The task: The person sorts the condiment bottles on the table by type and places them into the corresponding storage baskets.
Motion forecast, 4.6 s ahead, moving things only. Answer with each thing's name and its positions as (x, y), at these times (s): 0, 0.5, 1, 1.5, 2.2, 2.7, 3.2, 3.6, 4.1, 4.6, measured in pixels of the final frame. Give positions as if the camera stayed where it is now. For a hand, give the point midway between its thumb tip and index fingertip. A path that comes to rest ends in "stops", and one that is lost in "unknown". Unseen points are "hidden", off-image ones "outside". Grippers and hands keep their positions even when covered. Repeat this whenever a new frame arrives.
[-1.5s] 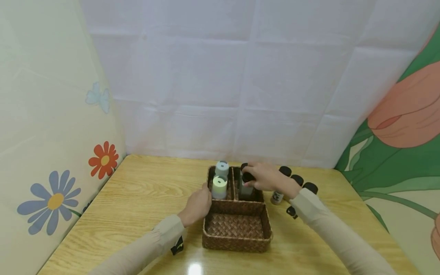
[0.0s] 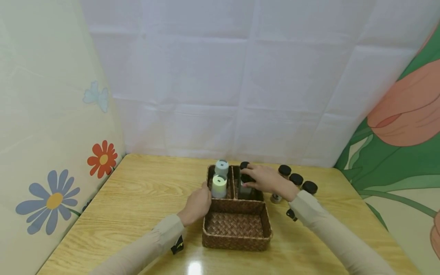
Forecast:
right hand: (251, 180) (250, 180) (250, 178) (251, 177) (257, 176) (264, 174) (272, 176) (275, 179) (281, 185) (283, 190)

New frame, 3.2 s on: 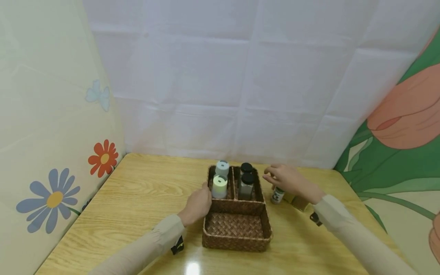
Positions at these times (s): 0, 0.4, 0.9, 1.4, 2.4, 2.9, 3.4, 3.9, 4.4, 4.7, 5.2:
small green-capped spice bottle: (278, 195) (278, 195) (278, 195) (278, 193) (278, 194) (277, 193) (276, 190) (276, 188) (278, 185) (277, 184) (277, 180)
right hand: (272, 177) (276, 180) (281, 186) (284, 191) (285, 193) (285, 192) (285, 186) (285, 182) (286, 177) (286, 175) (284, 171)

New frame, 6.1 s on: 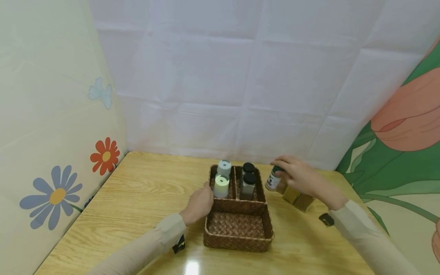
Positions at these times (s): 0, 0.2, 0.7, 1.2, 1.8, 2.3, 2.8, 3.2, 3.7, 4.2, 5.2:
small green-capped spice bottle: (274, 178) (272, 178) (266, 180) (262, 183) (260, 186) (254, 189) (250, 190) (248, 191) stops
right hand: (282, 168) (280, 168) (273, 171) (269, 174) (266, 177) (260, 181) (255, 188) (253, 190) (253, 192) stops

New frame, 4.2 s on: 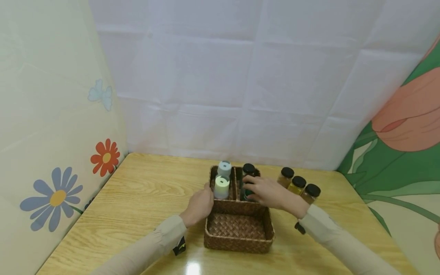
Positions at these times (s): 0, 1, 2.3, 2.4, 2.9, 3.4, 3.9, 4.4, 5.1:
right hand: (253, 195) (254, 196) (266, 192) (267, 192) (274, 190) (279, 184) (288, 173) stops

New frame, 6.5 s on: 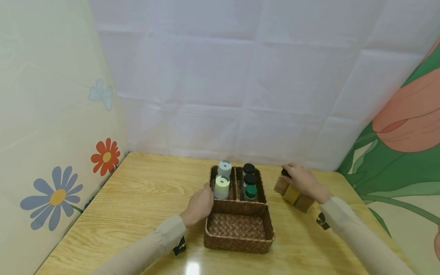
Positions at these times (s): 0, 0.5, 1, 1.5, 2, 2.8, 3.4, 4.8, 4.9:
black-lidded jar of light brown spice: (283, 182) (283, 182) (282, 179) (283, 175) (284, 174) (281, 175) (279, 178) (264, 188) (263, 188)
right hand: (291, 173) (291, 173) (291, 168) (291, 165) (292, 164) (289, 165) (286, 165) (270, 171) (269, 171)

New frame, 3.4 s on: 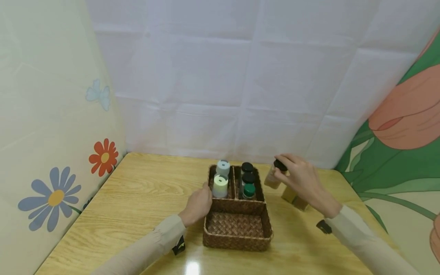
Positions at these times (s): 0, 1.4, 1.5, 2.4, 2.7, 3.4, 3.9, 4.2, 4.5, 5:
black-lidded jar of light brown spice: (275, 175) (260, 183) (259, 183) (244, 191) (239, 193) (231, 203) (225, 212) (223, 215) (221, 217) (219, 217)
right hand: (284, 163) (268, 169) (266, 169) (251, 179) (245, 182) (235, 195) (230, 203) (229, 206) (226, 209) (224, 211)

